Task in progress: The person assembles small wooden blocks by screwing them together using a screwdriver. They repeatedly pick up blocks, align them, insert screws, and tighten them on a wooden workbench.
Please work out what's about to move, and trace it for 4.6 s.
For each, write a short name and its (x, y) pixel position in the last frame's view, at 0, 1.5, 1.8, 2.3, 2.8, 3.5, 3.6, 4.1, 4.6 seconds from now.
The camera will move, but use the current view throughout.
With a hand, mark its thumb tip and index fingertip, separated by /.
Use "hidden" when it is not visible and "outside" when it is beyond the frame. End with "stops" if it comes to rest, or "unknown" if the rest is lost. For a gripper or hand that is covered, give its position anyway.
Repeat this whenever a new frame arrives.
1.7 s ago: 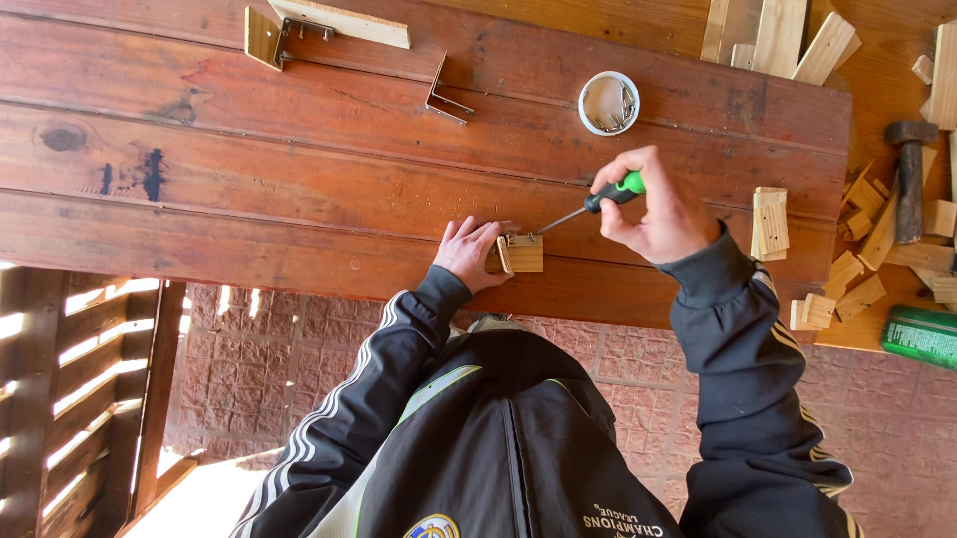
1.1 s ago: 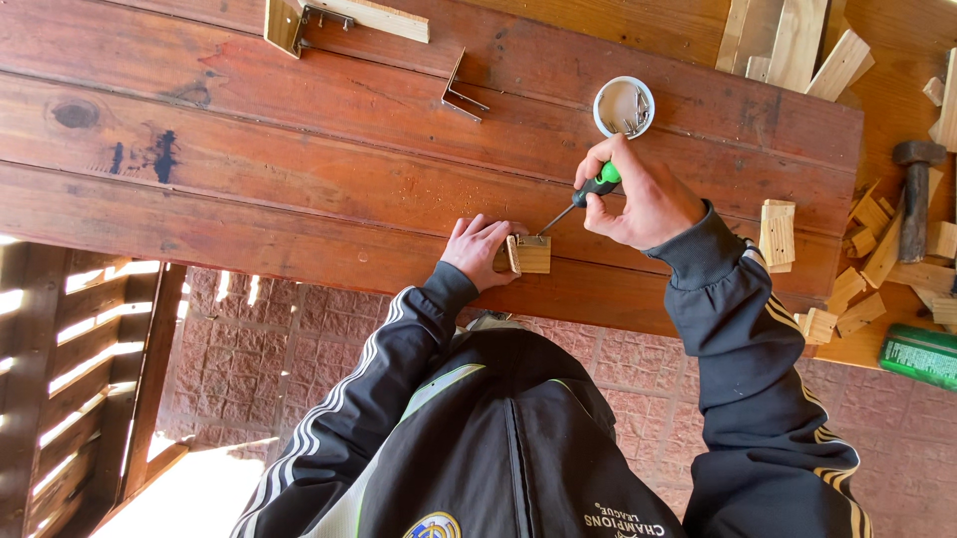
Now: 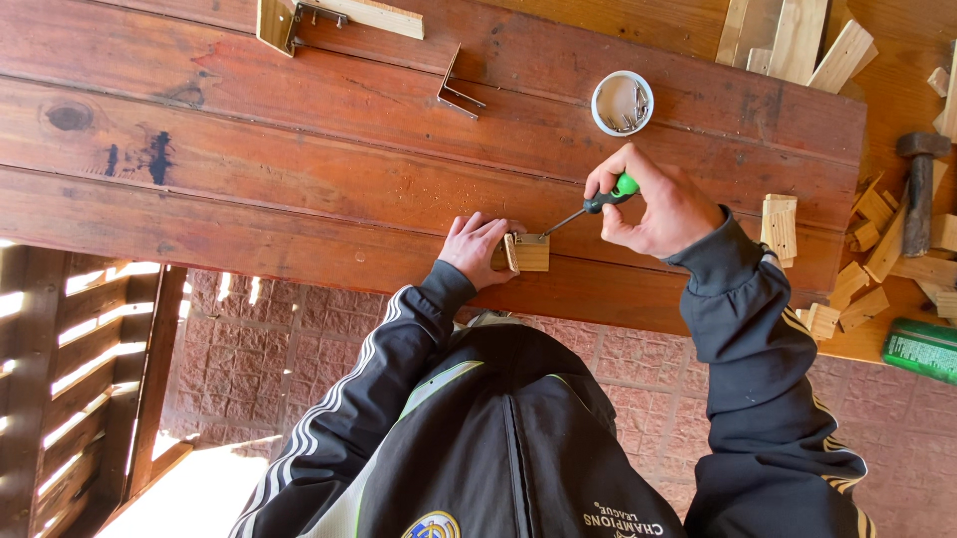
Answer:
green and black screwdriver: (591, 206) (592, 227) (584, 228) stops
left hand: (514, 278)/(516, 234) (513, 280)/(517, 235) (513, 279)/(517, 233) (513, 280)/(515, 234) (514, 281)/(512, 233) (514, 280)/(516, 230) (514, 280)/(515, 229) (553, 316)/(522, 249) (526, 235)/(537, 226)
right hand: (607, 212)/(607, 190) (605, 232)/(604, 216) (595, 233)/(594, 216) (591, 232)/(590, 215) stops

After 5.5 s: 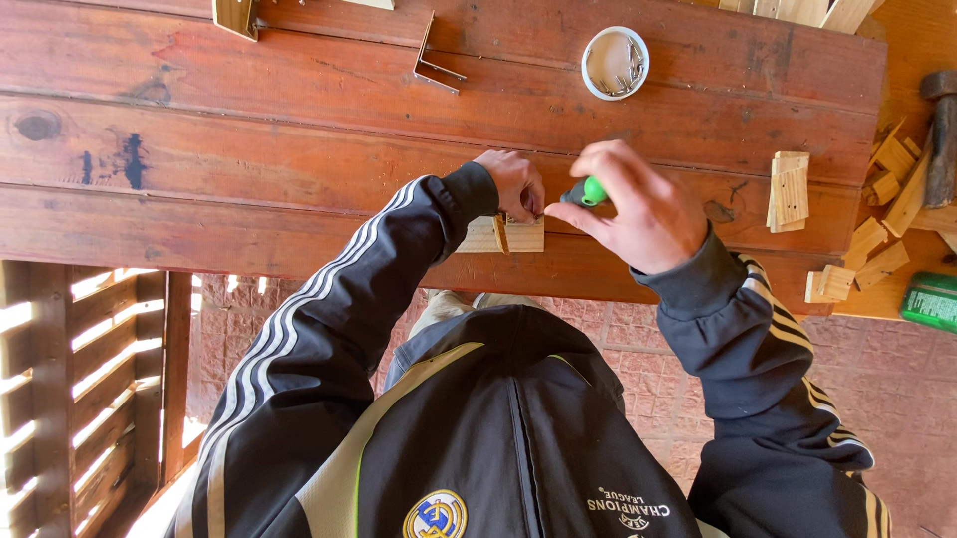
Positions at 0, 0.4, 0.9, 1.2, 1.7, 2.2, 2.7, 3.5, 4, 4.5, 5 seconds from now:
green and black screwdriver: (571, 197) (571, 208) (572, 216) (557, 229) (556, 216) (548, 223) (644, 215) (626, 230) stops
T-shaped wooden assembly with bracket: (501, 235) (501, 235) (501, 235) (501, 235) (501, 235) (501, 235) (501, 235) (501, 235) (505, 230) (501, 235) (438, 228)
left hand: (532, 227)/(539, 210) (532, 228)/(539, 212) (533, 228)/(541, 212) (533, 227)/(537, 209) (532, 226)/(535, 208) (530, 223)/(539, 206) (531, 199)/(542, 190) (507, 253)/(500, 189) (494, 267)/(486, 194) (495, 268)/(484, 206) (428, 250)/(412, 202)
right hand: (553, 209)/(576, 174) (567, 224)/(595, 187) (573, 231)/(583, 203) (556, 251)/(548, 228) (552, 243)/(553, 207) (522, 240)/(555, 215) (672, 228)/(700, 212) (629, 267)/(641, 253) (537, 251)/(542, 190) (531, 255)/(527, 216) (472, 245)/(462, 219)

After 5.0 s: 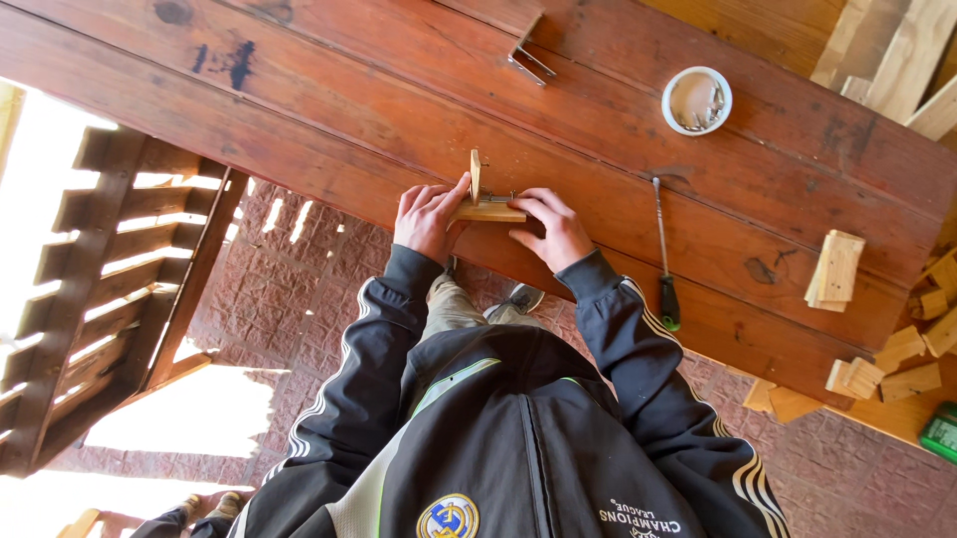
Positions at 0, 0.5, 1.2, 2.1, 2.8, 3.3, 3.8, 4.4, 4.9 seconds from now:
T-shaped wooden assembly with bracket: (484, 206) (378, 97) (363, 62) stops
left hand: (468, 227)/(469, 175) (373, 115)/(371, 72) outside outside outside outside (504, 199)/(511, 175) (644, 298)/(650, 277) (711, 311)/(708, 290)
right hand: (511, 231)/(510, 203) (411, 117)/(403, 99) (421, 43)/(416, 17) outside outside outside (531, 202)/(533, 174) (680, 293)/(685, 275) (836, 298)/(892, 292)

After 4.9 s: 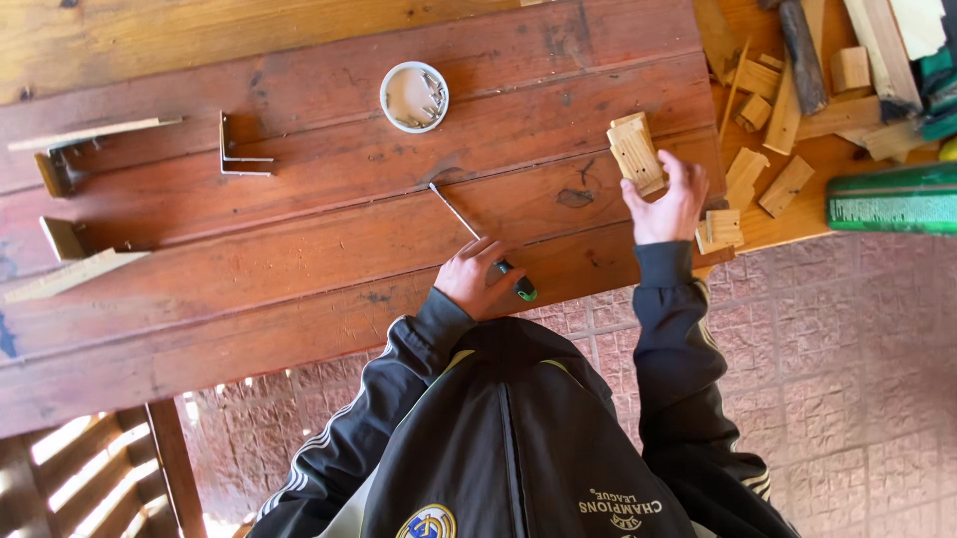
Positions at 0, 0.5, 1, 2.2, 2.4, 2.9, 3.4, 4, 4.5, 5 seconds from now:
small wooden block with drilled holes: (637, 152) (638, 147) (469, 207) (378, 276) stops
left hand: (524, 272)/(514, 253) (508, 270)/(495, 252) (437, 287)/(412, 250) (356, 312)/(339, 281) (357, 313)/(340, 278) (358, 306)/(339, 269) (390, 263)/(377, 231) (415, 115)/(422, 114) (423, 111)/(429, 111) (403, 254)/(394, 243)
right hand: (629, 184)/(661, 154) (628, 176)/(653, 146) (468, 238)/(469, 199) (378, 299)/(360, 266) (378, 292)/(359, 259) (385, 291)/(372, 256) (447, 242)/(446, 222) (441, 115)/(432, 109) (456, 134)/(449, 128) (417, 247)/(412, 239)

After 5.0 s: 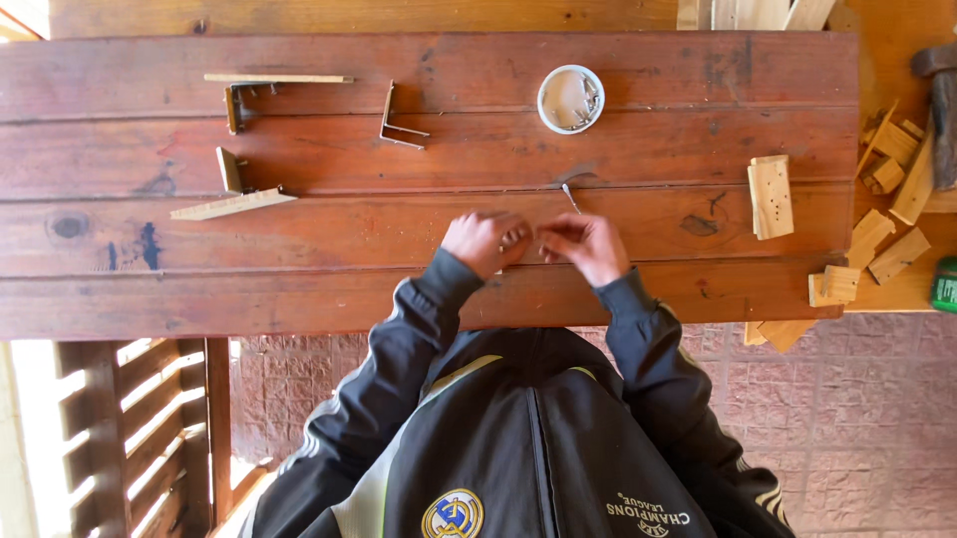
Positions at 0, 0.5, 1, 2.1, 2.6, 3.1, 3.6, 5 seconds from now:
metal L-bracket: (386, 133) (386, 133) (386, 133) (423, 249) (451, 255) (449, 258) (450, 268) (454, 271)
small metal screw: hidden (486, 280) (527, 258) (522, 259) (522, 260) (523, 258) (522, 259) hidden
left hand: (527, 245)/(519, 231) (474, 281)/(470, 269) (415, 197)/(398, 181) (427, 251)/(427, 245) (444, 254)/(441, 243) (450, 246)/(444, 225) (458, 273)/(456, 256) (459, 277)/(455, 265)
right hand: (540, 240)/(536, 232) (488, 288)/(489, 277) (528, 267)/(533, 259) (522, 267)/(527, 261) (522, 267)/(527, 262) (522, 268)/(527, 263) (522, 267)/(526, 261) (461, 273)/(461, 268)

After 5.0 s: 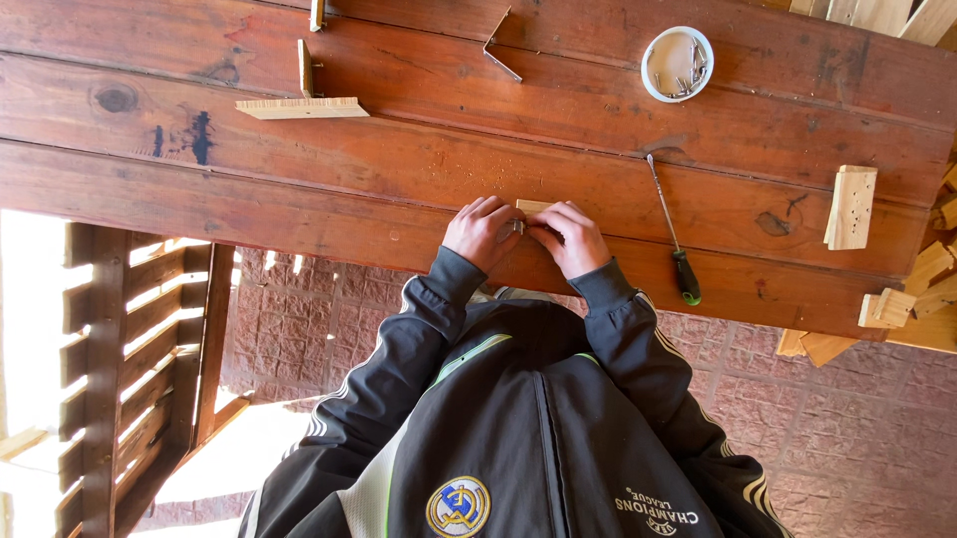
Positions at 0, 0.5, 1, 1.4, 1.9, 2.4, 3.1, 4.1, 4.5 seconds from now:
green and black screwdriver: (671, 233) (671, 233) (667, 238) (661, 255) (616, 245) (608, 249) (587, 259) (576, 246) (547, 252)
right hand: (527, 228)/(527, 223) (600, 229)/(607, 212) (659, 275)/(684, 255) (681, 264)/(724, 260) (639, 253)/(678, 226) (625, 265)/(657, 236) (598, 276)/(610, 255) (569, 258)/(611, 239) (551, 280)/(543, 262)

